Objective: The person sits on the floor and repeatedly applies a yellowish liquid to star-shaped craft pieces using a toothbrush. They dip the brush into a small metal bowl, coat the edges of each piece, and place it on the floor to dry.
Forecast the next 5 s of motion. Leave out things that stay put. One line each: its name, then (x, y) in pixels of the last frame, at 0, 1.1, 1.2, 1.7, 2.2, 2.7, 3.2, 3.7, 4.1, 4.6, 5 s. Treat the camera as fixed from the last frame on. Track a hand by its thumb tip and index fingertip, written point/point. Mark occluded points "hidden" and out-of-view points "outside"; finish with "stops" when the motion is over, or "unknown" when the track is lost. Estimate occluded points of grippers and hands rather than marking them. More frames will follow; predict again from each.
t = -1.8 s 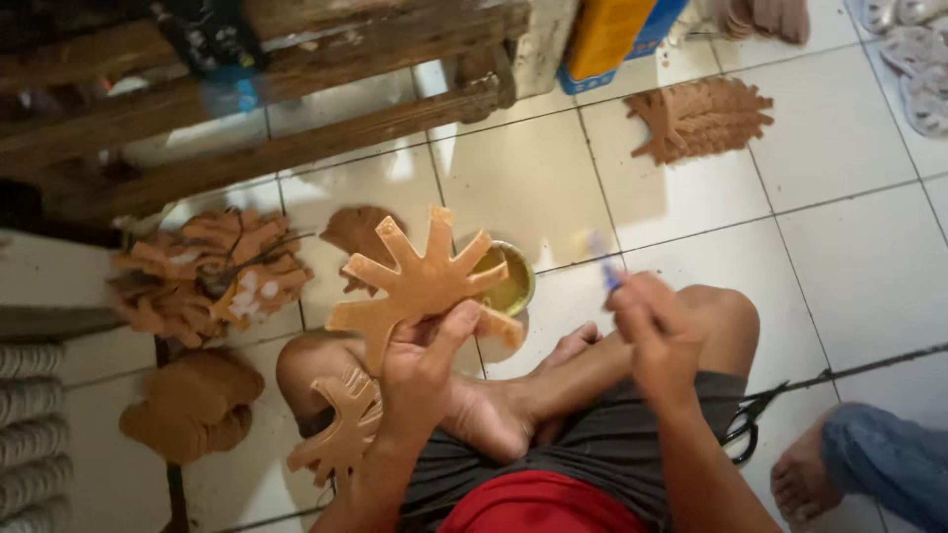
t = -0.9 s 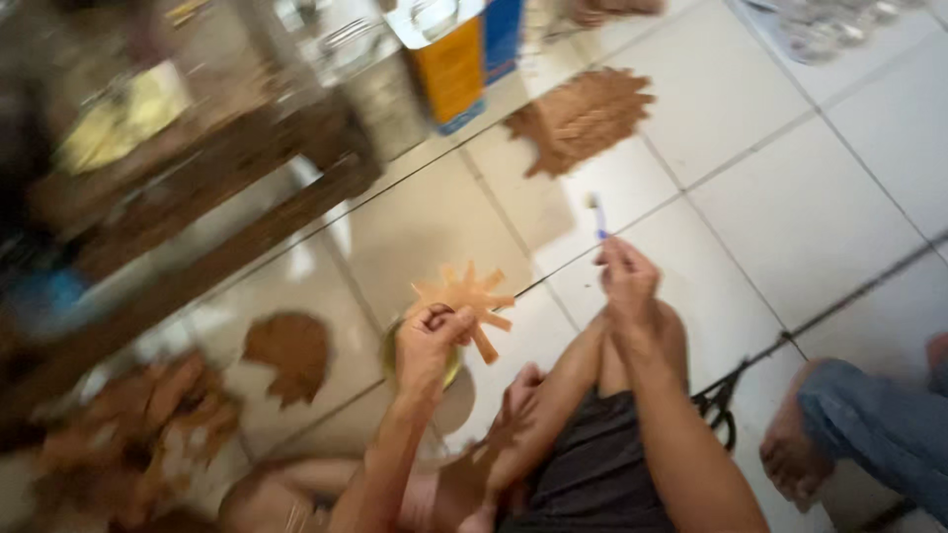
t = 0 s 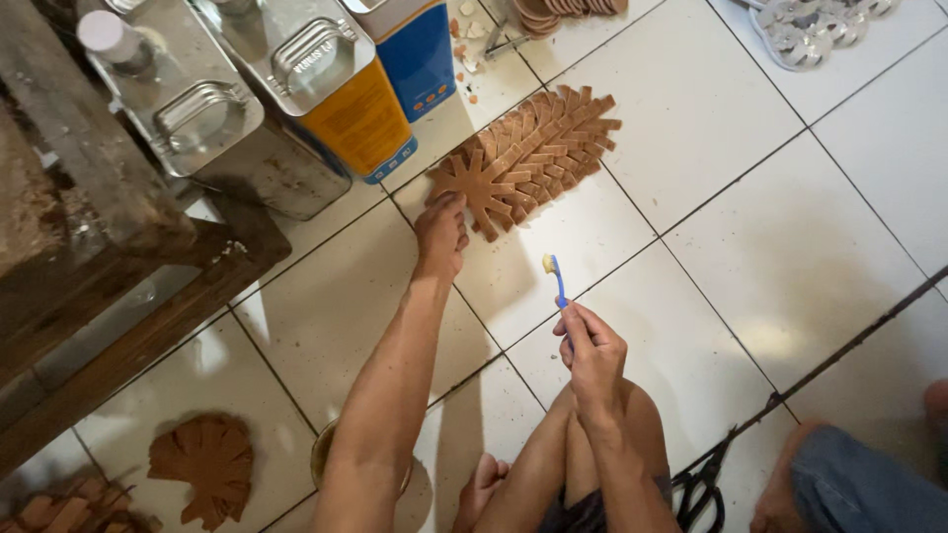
blue toothbrush: (560, 290) (561, 292) (562, 290) (542, 297) (425, 396) (372, 455) (370, 459) (468, 430) outside outside outside
tan star-shaped cutout: hidden hidden hidden hidden hidden hidden (200, 458) (127, 501) outside outside outside
left hand: (466, 189)/(465, 190) (456, 244)/(453, 228) (430, 286)/(427, 265) (177, 519)/(173, 497) outside (202, 489)/(194, 477) (224, 460)/(215, 456) (142, 503)/(139, 496) outside outside outside
right hand: (569, 310)/(559, 300) (571, 310)/(558, 301) (569, 309)/(558, 300) (548, 304)/(543, 295) (441, 407)/(436, 391) (388, 467)/(383, 445) (380, 467)/(376, 455) (496, 450)/(480, 428) outside outside outside

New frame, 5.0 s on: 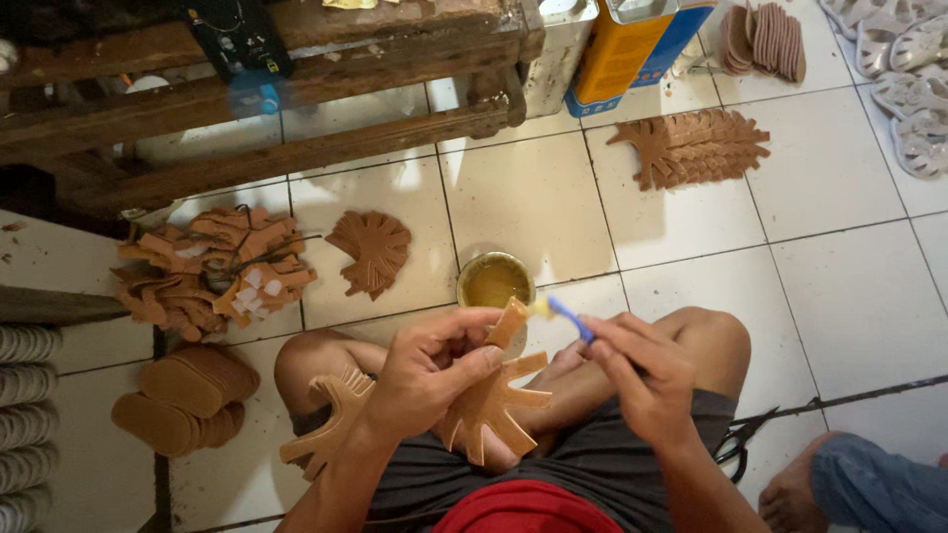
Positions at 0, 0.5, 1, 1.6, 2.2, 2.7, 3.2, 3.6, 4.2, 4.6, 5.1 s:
blue toothbrush: (572, 318) (647, 285) (556, 335) (576, 299) (585, 279) (562, 328) (568, 326) (563, 332) (570, 297) (499, 296) (656, 269)
tan star-shaped cutout: (486, 394) (492, 380) (490, 380) (478, 384) (464, 358) (480, 373) (473, 372) (485, 374) (467, 374) (422, 344) (430, 331)
left hand: (494, 359)/(507, 321) (491, 352)/(505, 334) (486, 358)/(499, 330) (483, 356)/(499, 329) (446, 343)/(460, 309) (469, 357)/(488, 335) (459, 351)/(483, 331) (480, 357)/(487, 332) (478, 363)/(482, 333) (444, 368)/(452, 346) (452, 346)/(456, 321)
right hand: (593, 341)/(582, 315) (655, 308)/(651, 289) (581, 357)/(569, 331) (606, 325)/(598, 297) (608, 312)/(603, 283) (589, 352)/(577, 327) (591, 349)/(576, 324) (587, 355)/(574, 330) (596, 325)/(587, 303) (511, 305)/(508, 294) (670, 300)/(666, 290)

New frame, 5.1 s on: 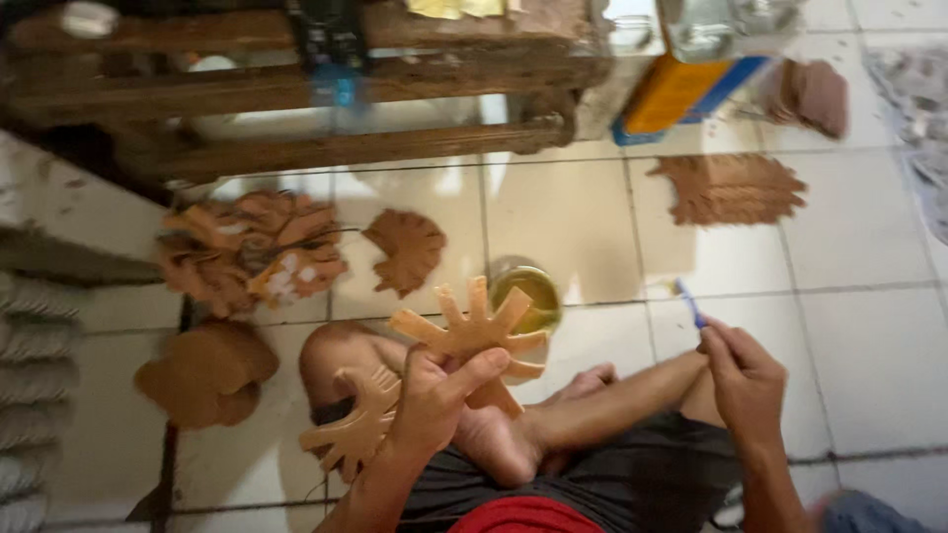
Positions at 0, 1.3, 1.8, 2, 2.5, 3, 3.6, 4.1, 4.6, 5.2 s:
blue toothbrush: (693, 308) (670, 324) (600, 347) (611, 358) (641, 346) (645, 310) (587, 350) (654, 306) (593, 338) (607, 340)
tan star-shaped cutout: (474, 341) (493, 344) (513, 347) (513, 347) (510, 330) (487, 326) (499, 323) (486, 322) (474, 305) (491, 302)
left hand: (496, 359)/(500, 334) (505, 349)/(504, 320) (522, 355)/(525, 317) (526, 352)/(528, 315) (516, 337)/(505, 300) (481, 334)/(478, 294) (510, 335)/(494, 296) (493, 334)/(491, 305) (499, 321)/(501, 307) (516, 321)/(514, 309)
right hand: (704, 341)/(701, 330) (678, 352)/(670, 333) (624, 373)/(615, 346) (630, 380)/(624, 352) (661, 369)/(655, 345) (659, 347)/(655, 321) (608, 375)/(603, 348) (655, 335)/(641, 321) (606, 368)/(600, 340) (616, 369)/(609, 346)

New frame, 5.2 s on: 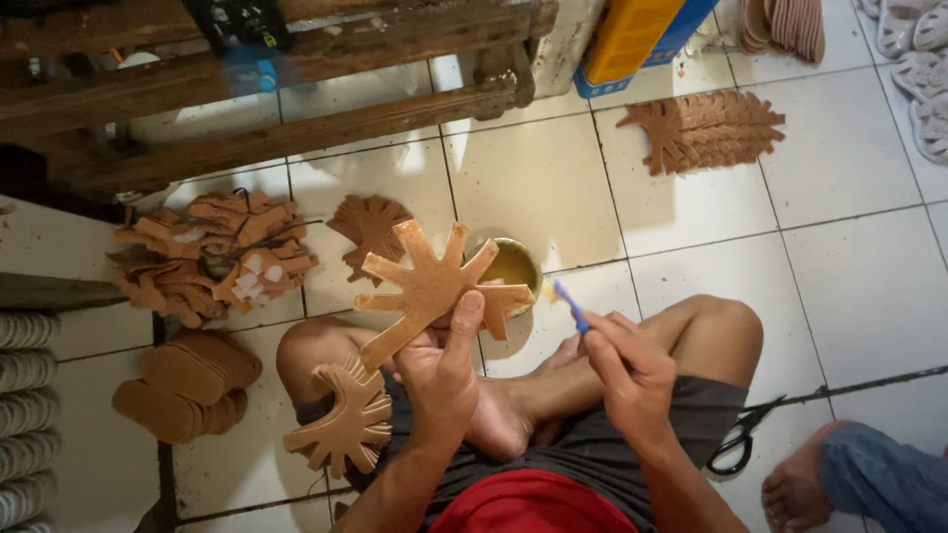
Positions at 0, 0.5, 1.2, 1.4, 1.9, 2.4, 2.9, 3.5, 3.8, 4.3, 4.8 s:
blue toothbrush: (573, 308) (717, 242) (710, 246) (709, 246) (702, 250) (702, 245) (700, 240) (703, 237) (653, 242) (610, 276) (583, 279)
tan star-shaped cutout: (436, 287) (482, 242) (640, 163) (652, 139) (641, 145) stops
left hand: (471, 302)/(470, 289) (477, 258)/(482, 253) (618, 163)/(621, 173) (633, 142)/(636, 148) (621, 143)/(619, 159) (608, 158)/(606, 155) (404, 212)/(401, 201) (336, 359)/(305, 336) (378, 422)/(328, 409) (401, 228)/(384, 216) (383, 227)/(372, 224)
right hand: (586, 337)/(576, 314) (721, 263)/(705, 264) (710, 267)/(702, 262) (709, 266)/(703, 259) (699, 268)/(699, 259) (700, 264)/(699, 256) (701, 256)/(697, 249) (703, 259)/(689, 267) (658, 255)/(648, 257) (617, 288)/(613, 276) (595, 298)/(593, 285)

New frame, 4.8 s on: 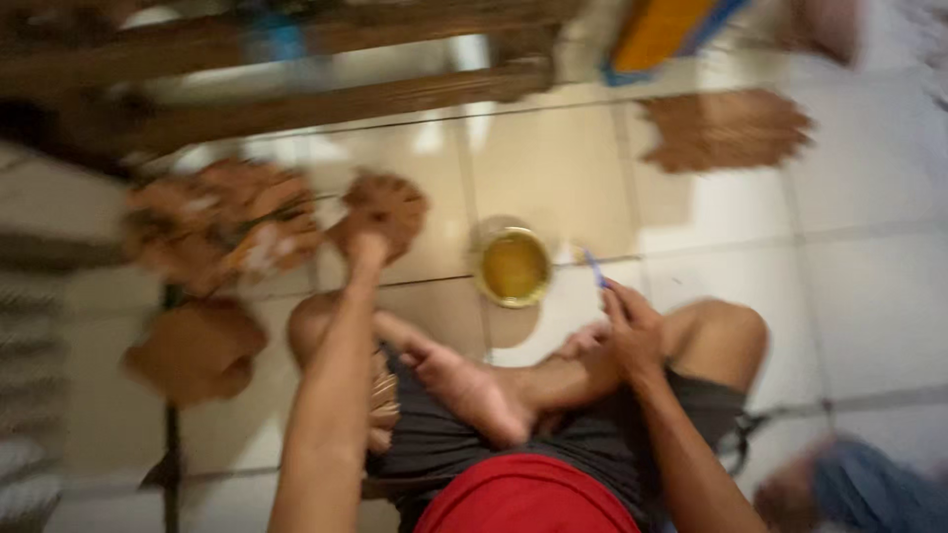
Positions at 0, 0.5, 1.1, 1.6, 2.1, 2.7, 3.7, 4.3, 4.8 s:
blue toothbrush: (597, 272) (574, 277) (548, 273) (605, 319) (572, 324) (652, 265) (544, 270) (687, 264) (574, 303)
tan star-shaped cutout: hidden hidden (357, 389) (500, 373) (501, 383) (482, 344) (441, 340) (432, 323) (467, 329)
left hand: (394, 204)/(383, 200) (371, 258)/(353, 232) (372, 433)/(352, 426) (492, 357)/(501, 350) (498, 359)/(511, 313) (486, 351)/(491, 309) (456, 345)/(468, 328) (463, 334)/(475, 315) (501, 343)/(512, 307)
right hand: (608, 292)/(606, 278) (585, 297)/(582, 282) (580, 287)/(578, 279) (633, 345)/(630, 318) (595, 338)/(582, 312) (659, 297)/(651, 275) (560, 288)/(557, 273) (699, 285)/(694, 269) (600, 329)/(589, 299)

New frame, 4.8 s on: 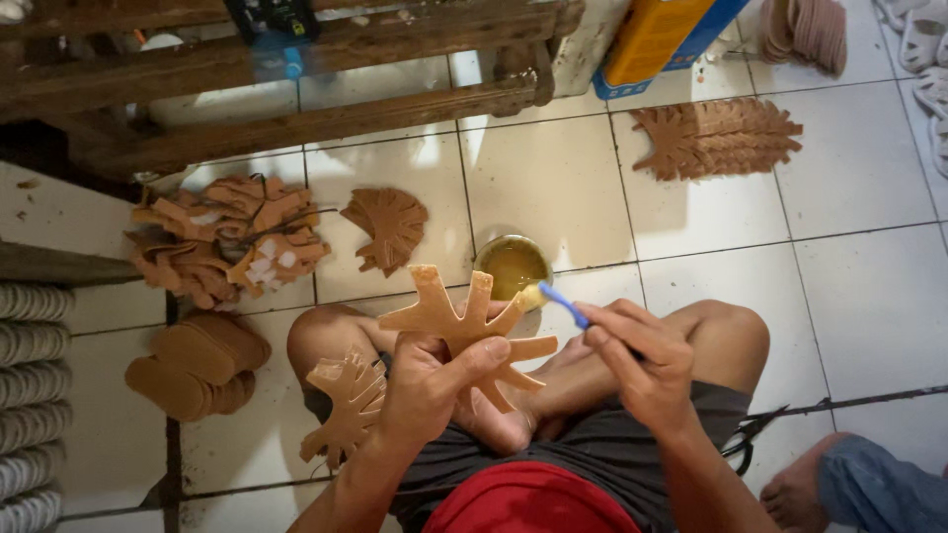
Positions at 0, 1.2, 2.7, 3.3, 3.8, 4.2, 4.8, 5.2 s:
blue toothbrush: (567, 306) (568, 315) (566, 316) (572, 316) (591, 293) (564, 309) (564, 287) (593, 268)
tan star-shaped cutout: (464, 335) (459, 321) (455, 307) (457, 309) (471, 308) (445, 284) (450, 286) (467, 278)
left hand: (497, 347)/(507, 312) (490, 323)/(481, 284) (474, 302)/(462, 283) (477, 299)/(463, 276) (492, 309)/(499, 290) (470, 291)/(477, 275) (474, 294)/(481, 275) (493, 294)/(502, 290)
right hand: (594, 332)/(583, 303) (598, 341)/(586, 314) (588, 344)/(581, 319) (600, 336)/(593, 312) (561, 316)/(560, 314) (579, 339)/(573, 310) (585, 320)/(578, 296) (573, 306)/(569, 294)

